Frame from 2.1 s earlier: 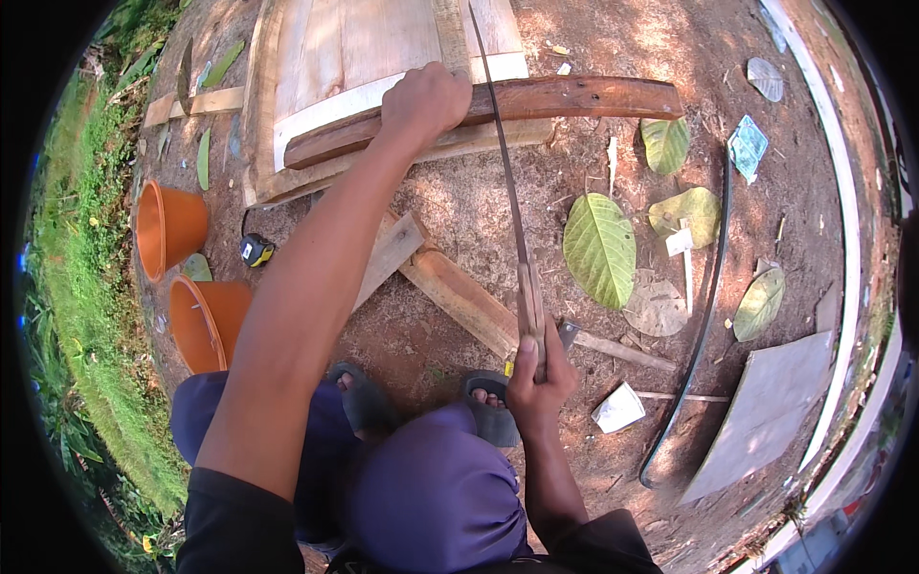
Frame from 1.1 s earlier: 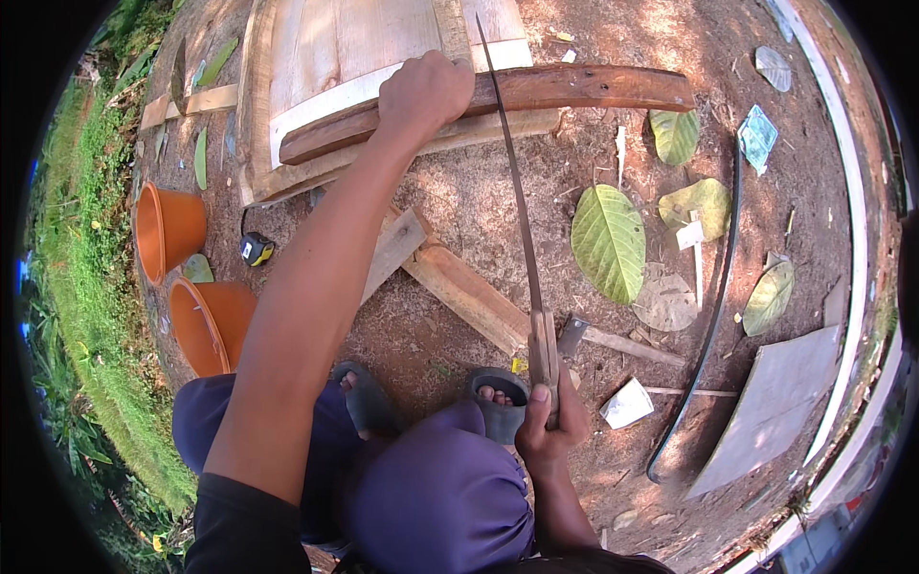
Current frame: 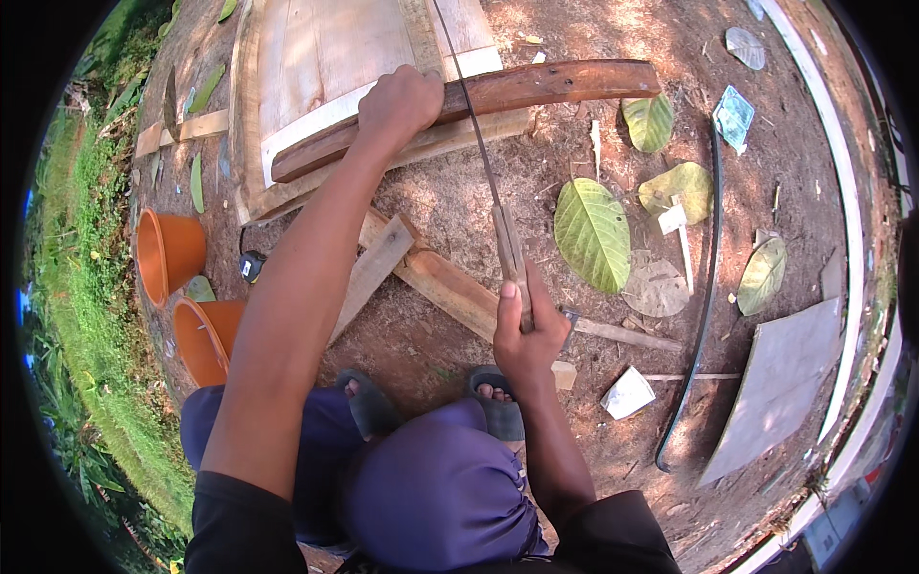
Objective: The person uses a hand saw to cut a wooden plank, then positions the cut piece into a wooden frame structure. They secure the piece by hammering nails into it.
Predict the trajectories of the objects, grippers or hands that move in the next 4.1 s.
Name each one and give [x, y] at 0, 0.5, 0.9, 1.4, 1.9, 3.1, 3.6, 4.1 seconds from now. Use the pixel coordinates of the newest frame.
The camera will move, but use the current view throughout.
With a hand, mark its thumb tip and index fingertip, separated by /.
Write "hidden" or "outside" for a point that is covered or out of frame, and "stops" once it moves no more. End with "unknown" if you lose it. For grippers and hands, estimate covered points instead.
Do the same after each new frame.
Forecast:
hand saw with wooden handle: [494, 194] [513, 278] [504, 262] [519, 280] [510, 234] [515, 279] [498, 189] [488, 165]
right hand: [512, 291]/[521, 264] [523, 347]/[537, 316] [522, 350]/[531, 319] [530, 341]/[542, 312] [528, 339]/[541, 307] [530, 371]/[540, 340] [512, 287]/[529, 252] [505, 270]/[519, 238]

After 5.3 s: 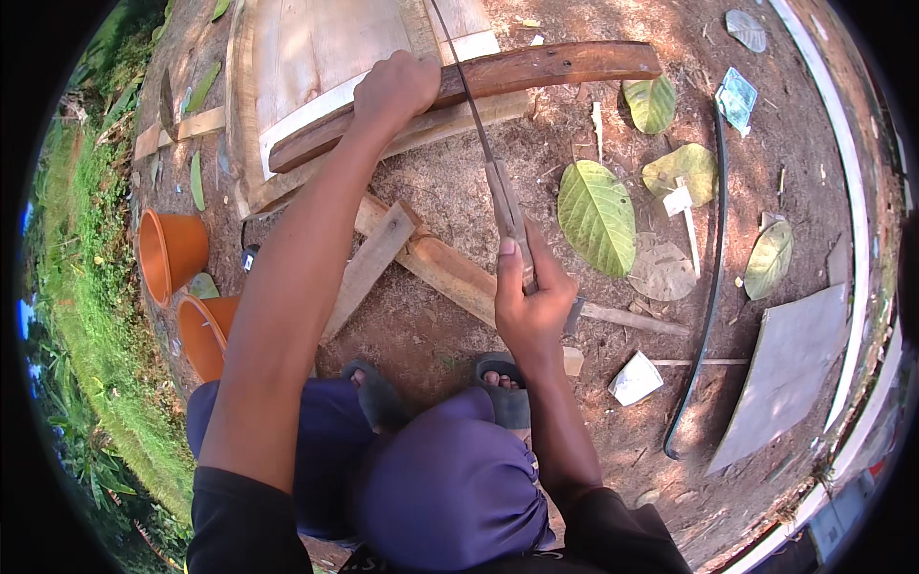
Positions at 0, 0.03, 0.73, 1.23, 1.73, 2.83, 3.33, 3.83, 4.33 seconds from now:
hand saw with wooden handle: [488, 158] [496, 181] [494, 176] [490, 130] [495, 179] [499, 203] [486, 138] [545, 238] [689, 295]
dark reddish-brown plank: [332, 132] [333, 133] [330, 128] [338, 122] [329, 130] [334, 128] [333, 127] [339, 126] [400, 86]
left hand: [423, 62]/[402, 73] [420, 60]/[400, 72] [422, 59]/[405, 75] [425, 58]/[408, 70] [419, 60]/[400, 71] [423, 58]/[406, 73] [420, 56]/[403, 69] [420, 55]/[405, 73] [404, 120]/[387, 71]
right hand: [515, 280]/[528, 244] [519, 292]/[532, 255] [528, 289]/[532, 258] [508, 243]/[522, 210] [524, 282]/[529, 250] [526, 295]/[538, 259] [515, 264]/[528, 230] [564, 362]/[580, 321] [650, 373]/[674, 349]

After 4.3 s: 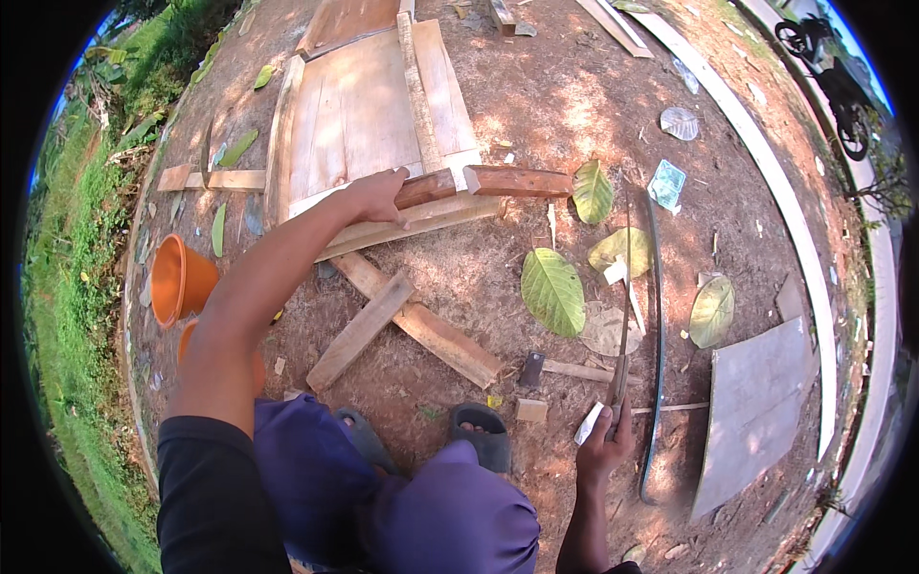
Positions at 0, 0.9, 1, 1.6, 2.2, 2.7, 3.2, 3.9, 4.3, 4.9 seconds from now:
hand saw with wooden handle: [625, 330] [627, 365] [640, 373] [692, 402] [670, 404] stops
dark reddish-brown plank: [414, 191] [462, 170] [455, 171] [311, 307] [375, 354] [380, 371] [312, 358] [309, 348] [340, 385] [256, 371]
short dark reddish-brown wood piece: [518, 182] [549, 184] [544, 176] [346, 270] [422, 332] [414, 359] [336, 352] [326, 353] [378, 385] [286, 364]
hatchet-style hammer: [572, 370] [572, 370] [572, 370] [572, 370] [572, 370] [572, 370] [559, 368] [567, 359] [415, 335] [322, 395]
left hand: [414, 216]/[405, 178] [513, 196]/[521, 172] [506, 193]/[513, 168] [350, 340]/[365, 292] [414, 374]/[431, 340] [422, 393]/[431, 346] [352, 383]/[333, 341] [332, 385]/[309, 346] [367, 436]/[360, 380] [323, 397]/[309, 370]
right hand: [608, 410]/[627, 390] [583, 444]/[607, 427] [593, 448]/[618, 432] [627, 414]/[649, 401] [409, 342]/[447, 295] [410, 365]/[441, 328] [501, 380]/[522, 352] [578, 380]/[588, 371] [434, 377]/[435, 357] [448, 352]/[452, 309]

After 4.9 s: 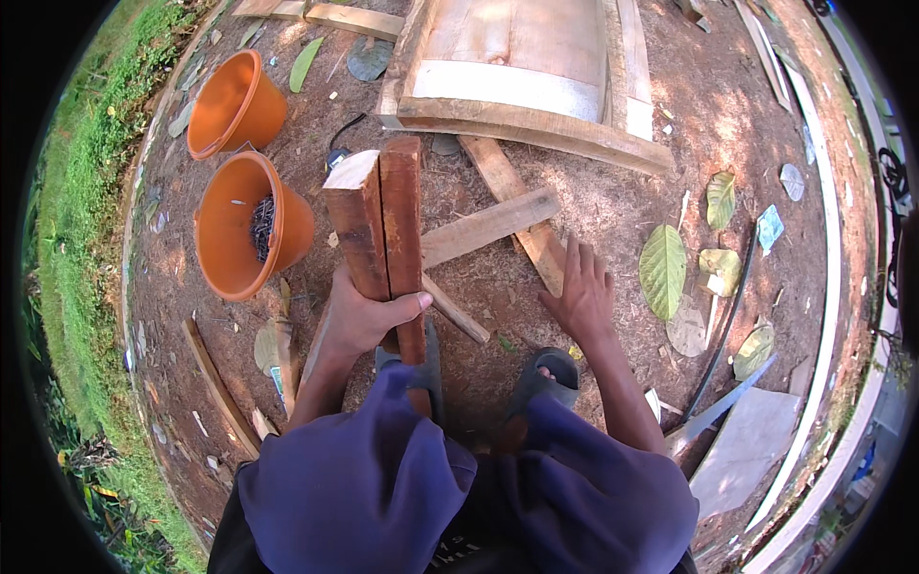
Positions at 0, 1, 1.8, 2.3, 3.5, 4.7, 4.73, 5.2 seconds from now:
dark reddish-brown plank: [362, 244] [400, 220] [416, 226] [429, 216] stops
short dark reddish-brown wood piece: [404, 244] [404, 235] [421, 226] [419, 244] [419, 244] [419, 244] [419, 244] [432, 245]
hatchet-style hammer: [442, 301] [366, 199] [373, 211] [386, 224] [386, 224] [386, 224] [386, 224] [408, 217]
pale plank with tapered end: [478, 230] [601, 300] [607, 323] [619, 326] [483, 237] [289, 320] [288, 328] [288, 328]
tan plank with dark bark edge: [528, 222] [528, 222] [528, 222] [528, 222] [623, 311] [635, 302] [634, 301] [633, 310]
left hand: [422, 299]/[406, 258] [401, 267]/[382, 222] [395, 266]/[382, 229] [423, 280]/[401, 222] [466, 297]/[452, 263] [345, 309]/[315, 280] [359, 296]/[330, 266] [414, 276]/[395, 223]
right hand: [547, 285]/[572, 243] [650, 321]/[686, 295] [655, 348]/[677, 324] [646, 351]/[667, 329] [647, 362]/[642, 358] [648, 352]/[641, 350] [645, 350]/[639, 348] [632, 356]/[631, 356]

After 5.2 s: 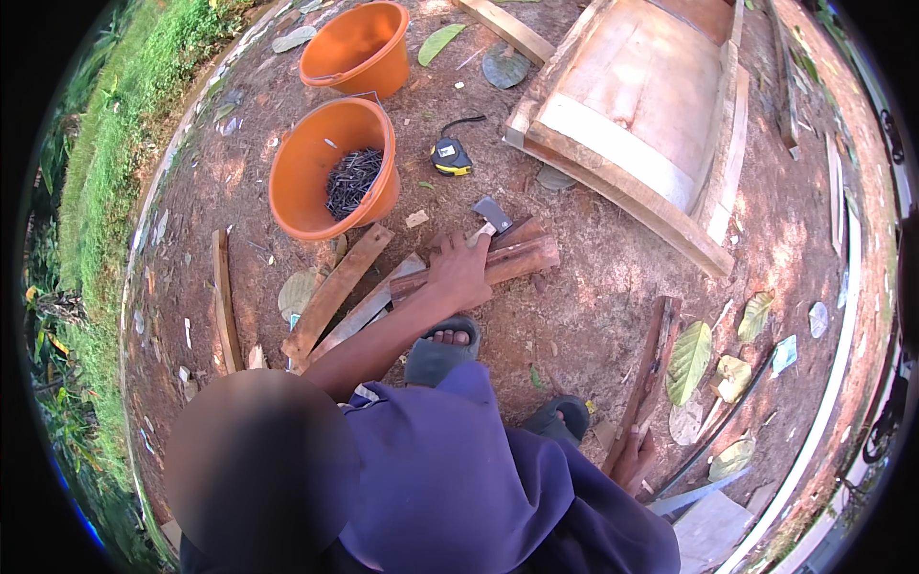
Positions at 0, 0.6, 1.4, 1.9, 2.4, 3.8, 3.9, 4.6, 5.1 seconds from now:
dark reddish-brown plank: [520, 234] [491, 271] [519, 250] [466, 216] [298, 123] [266, 38] [256, 11] hidden hidden
short dark reddish-brown wood piece: [500, 264] [509, 235] [525, 261] [481, 225] [328, 123] [286, 83] [282, 63] hidden outside
hatchet-style hammer: [485, 230] [490, 216] [510, 232] [439, 325] [359, 241] [278, 217] [249, 217] hidden hidden
tan plank with dark bark edge: [646, 385] [645, 365] [632, 353] [633, 349] [632, 364] [636, 450] [636, 503] [698, 475] outside
orange bucket of nails: [333, 169] [333, 169] [333, 169] [333, 169] [333, 169] [337, 128] [344, 108] outside outside
left hand: [470, 286]/[471, 230] [506, 275]/[491, 235] [511, 295]/[495, 232] [479, 246]/[481, 224] [328, 123]/[349, 124] [293, 78]/[303, 102] [279, 64]/[294, 94] unknown
right hand: [634, 425]/[631, 425] [635, 415]/[639, 410] [612, 411]/[631, 406] [615, 405]/[632, 401] [619, 415]/[640, 411] [636, 497]/[640, 507] [633, 546]/[642, 550] [675, 543]/[658, 568] outside/[483, 4]

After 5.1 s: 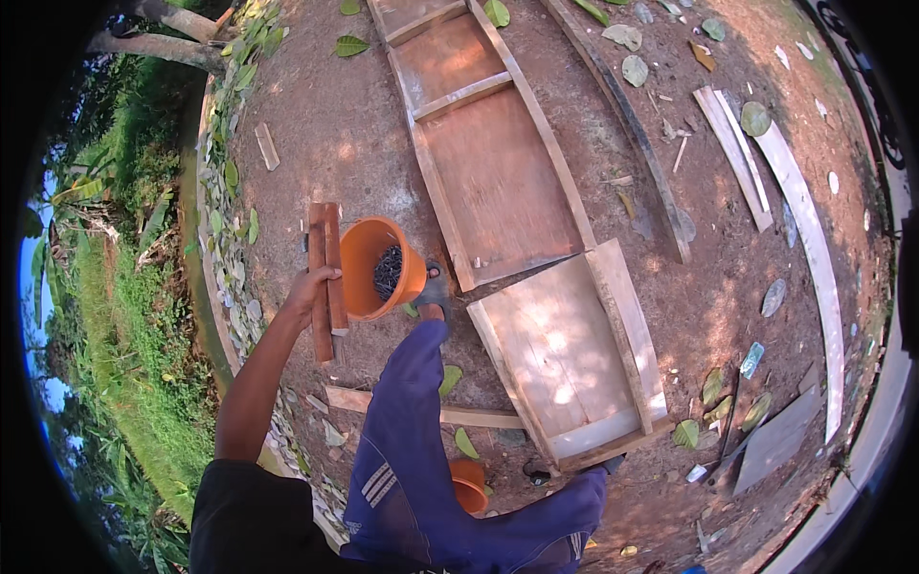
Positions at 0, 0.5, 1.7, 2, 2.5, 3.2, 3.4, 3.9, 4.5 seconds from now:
dark reddish-brown plank: [317, 265] [330, 189] hidden hidden hidden hidden hidden hidden hidden
short dark reddish-brown wood piece: [335, 265] [336, 201] hidden hidden hidden hidden hidden hidden hidden
tan plank with dark bark edge: [569, 546] [411, 536] [467, 312] [473, 314] [479, 311] stops
orange bucket of nails: [378, 268] [371, 182] [368, 236] stops
long wooden frame with brown plywood: [481, 143] [481, 143] [481, 143] [481, 143] [506, 169] [504, 170] stops
left hand: [342, 282]/[344, 275] [333, 208]/[332, 196] [440, 258]/[446, 239] [456, 255]/[468, 236] [467, 258]/[480, 250] [464, 258]/[479, 251] [460, 259]/[474, 253] stops
right hand: [560, 548]/[568, 556] [401, 545]/[402, 558] [468, 359]/[492, 364] [477, 370]/[502, 377] [481, 365]/[501, 367] [487, 361]/[502, 363] [486, 361]/[501, 363] [489, 361]/[502, 363] [492, 360]/[509, 369]

